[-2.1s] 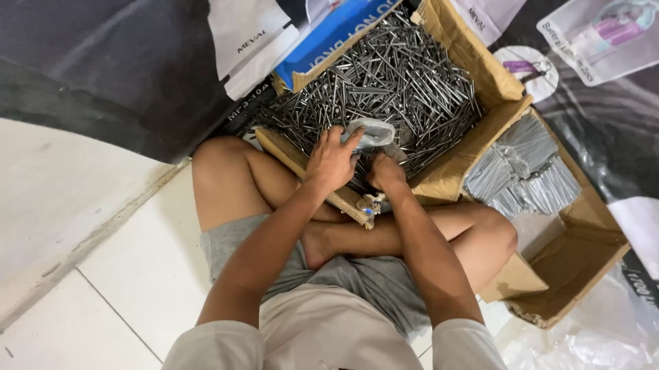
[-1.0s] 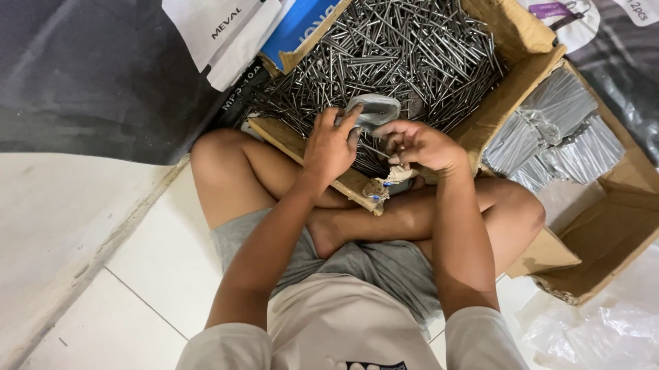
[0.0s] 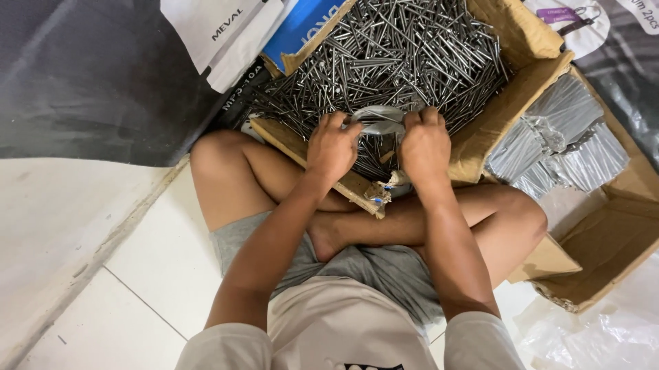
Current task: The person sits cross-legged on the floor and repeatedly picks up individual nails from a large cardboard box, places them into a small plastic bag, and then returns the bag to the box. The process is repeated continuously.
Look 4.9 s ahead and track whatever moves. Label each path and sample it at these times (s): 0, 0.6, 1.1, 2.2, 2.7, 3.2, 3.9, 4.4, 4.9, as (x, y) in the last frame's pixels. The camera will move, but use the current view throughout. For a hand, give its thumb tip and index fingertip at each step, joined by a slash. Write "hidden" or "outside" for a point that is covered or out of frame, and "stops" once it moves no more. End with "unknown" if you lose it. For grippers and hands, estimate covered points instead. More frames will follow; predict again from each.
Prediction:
small bunch of steel nails: hidden hidden hidden hidden (423, 110) (386, 117) hidden hidden hidden
left hand: (354, 137)/(358, 132) (356, 135)/(359, 132) (354, 133)/(358, 123) (361, 147)/(359, 108) (361, 146)/(364, 110) (363, 145)/(362, 117) (362, 146)/(360, 116) (360, 146)/(358, 107) (360, 145)/(358, 108)
right hand: (411, 134)/(405, 127) (408, 129)/(403, 119) (385, 129)/(386, 122) (376, 165)/(376, 155) (428, 107)/(446, 91) (393, 124)/(396, 111) (377, 125)/(378, 117) (382, 143)/(380, 138) (363, 166)/(368, 159)

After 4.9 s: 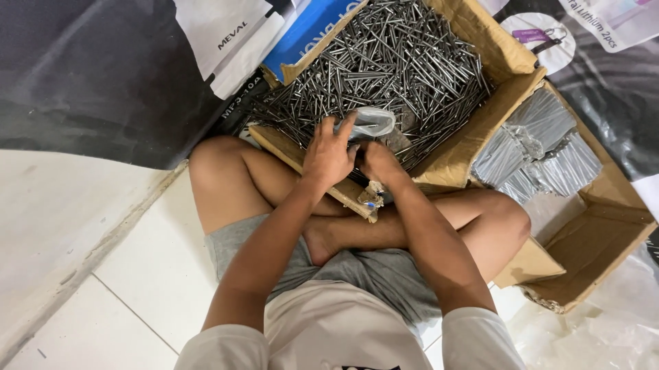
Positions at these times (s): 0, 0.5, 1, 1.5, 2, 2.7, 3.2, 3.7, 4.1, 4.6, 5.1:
small bunch of steel nails: hidden hidden (407, 123) (381, 119) (358, 139) (374, 125) hidden hidden hidden hidden hidden
small bunch of steel nails: hidden hidden hidden hidden hidden hidden hidden hidden hidden (379, 146) (361, 144)
left hand: (355, 149)/(353, 114) (355, 150)/(354, 116) (356, 151)/(356, 122) (359, 145)/(356, 130) (356, 144)/(351, 143) (353, 146)/(356, 133) (352, 149)/(355, 126) (346, 152)/(357, 118) (346, 151)/(357, 124) (368, 153)/(367, 142) (363, 143)/(364, 139)
right hand: (357, 172)/(362, 165) (385, 167)/(390, 160) (422, 125)/(426, 116) (392, 124)/(400, 112) (350, 137)/(351, 128) (384, 131)/(385, 122) (372, 132)/(375, 128) (366, 173)/(371, 172) (369, 167)/(374, 160) (389, 152)/(389, 142) (362, 157)/(362, 144)

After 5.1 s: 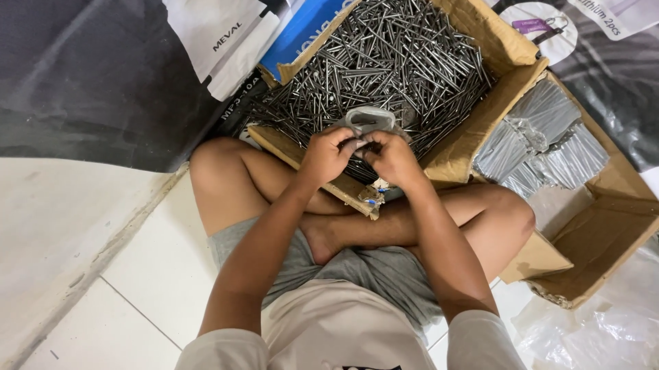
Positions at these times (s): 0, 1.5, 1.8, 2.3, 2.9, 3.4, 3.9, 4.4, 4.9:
small bunch of steel nails: hidden hidden hidden hidden (362, 145) (358, 146) (367, 146) (369, 140) (383, 121)
left hand: (362, 141)/(362, 136) (353, 148)/(348, 123) (354, 165)/(350, 158) (350, 167)/(352, 159) (349, 165)/(352, 153) (346, 166)/(349, 154) (361, 154)/(361, 150) (361, 150)/(358, 131) (356, 151)/(359, 121)
right hand: (362, 154)/(361, 142) (382, 153)/(378, 146) (370, 169)/(366, 160) (364, 171)/(367, 167) (367, 154)/(366, 148) (366, 155)/(368, 159) (371, 156)/(370, 145) (383, 149)/(380, 144) (403, 131)/(402, 124)

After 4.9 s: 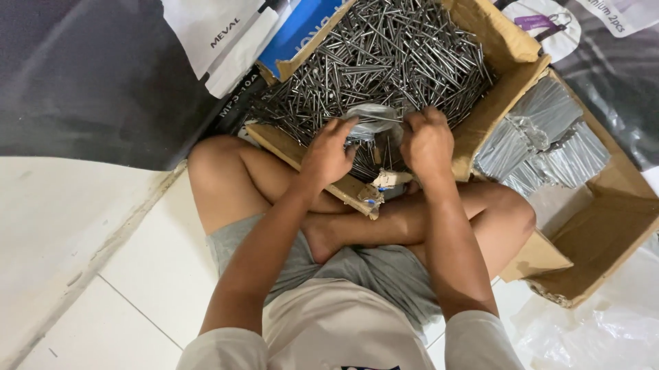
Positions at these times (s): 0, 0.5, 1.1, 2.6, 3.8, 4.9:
small bunch of steel nails: (383, 119) (368, 120) hidden hidden hidden hidden
small bunch of steel nails: hidden hidden hidden (365, 153) (385, 118) hidden
left hand: (356, 150)/(358, 119) (353, 149)/(356, 121) (353, 161)/(350, 150) (355, 155)/(356, 145) (359, 172)/(356, 158) (348, 169)/(350, 155)
right hand: (403, 129)/(402, 122) (382, 129)/(378, 118) (373, 166)/(369, 157) (378, 165)/(377, 159) (389, 124)/(391, 120) (360, 173)/(359, 166)

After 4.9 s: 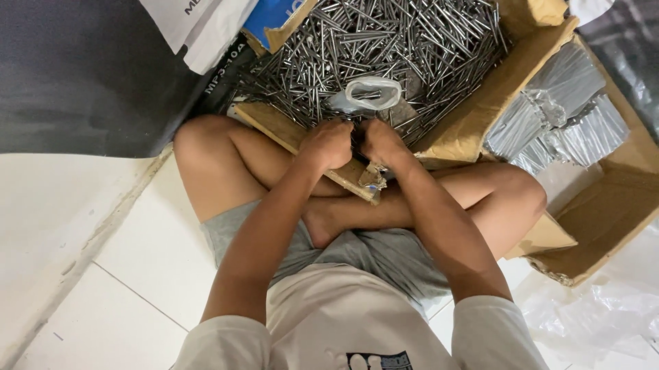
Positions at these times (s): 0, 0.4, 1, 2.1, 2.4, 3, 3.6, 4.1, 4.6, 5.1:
small bunch of steel nails: hidden hidden (359, 122) (408, 80) (394, 87) (371, 91) hidden hidden hidden hidden
left hand: (349, 149)/(350, 134) (346, 142)/(345, 131) (357, 120)/(358, 114) (357, 110)/(358, 93) (358, 120)/(363, 97) (357, 121)/(357, 97) (355, 138)/(351, 128) (344, 153)/(341, 152) (344, 154)/(340, 151) (341, 148)/(339, 135)
right hand: (361, 151)/(360, 144) (357, 154)/(356, 146) (368, 141)/(365, 130) (420, 86)/(426, 67) (406, 93)/(406, 80) (375, 102)/(375, 93) (369, 142)/(368, 137) (364, 152)/(363, 145) (360, 159)/(367, 155) (362, 134)/(368, 143)

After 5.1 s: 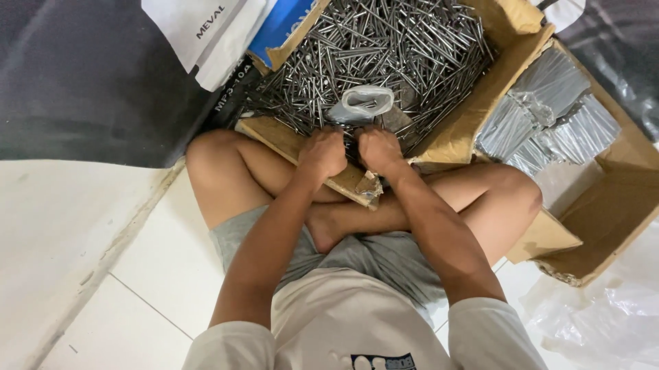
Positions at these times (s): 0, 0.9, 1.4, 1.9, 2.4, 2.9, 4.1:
small bunch of steel nails: hidden (355, 129) (362, 129) (403, 107) (392, 94) (384, 96) hidden
left hand: (339, 154)/(337, 143) (355, 133)/(352, 129) (357, 131)/(360, 128) (359, 147)/(359, 141) (361, 142)/(363, 99) (358, 142)/(354, 126) (352, 156)/(352, 150)
right hand: (360, 142)/(367, 150) (359, 148)/(359, 136) (355, 144)/(359, 133) (400, 123)/(408, 88) (395, 98)/(400, 88) (388, 100)/(393, 91) (375, 120)/(375, 106)

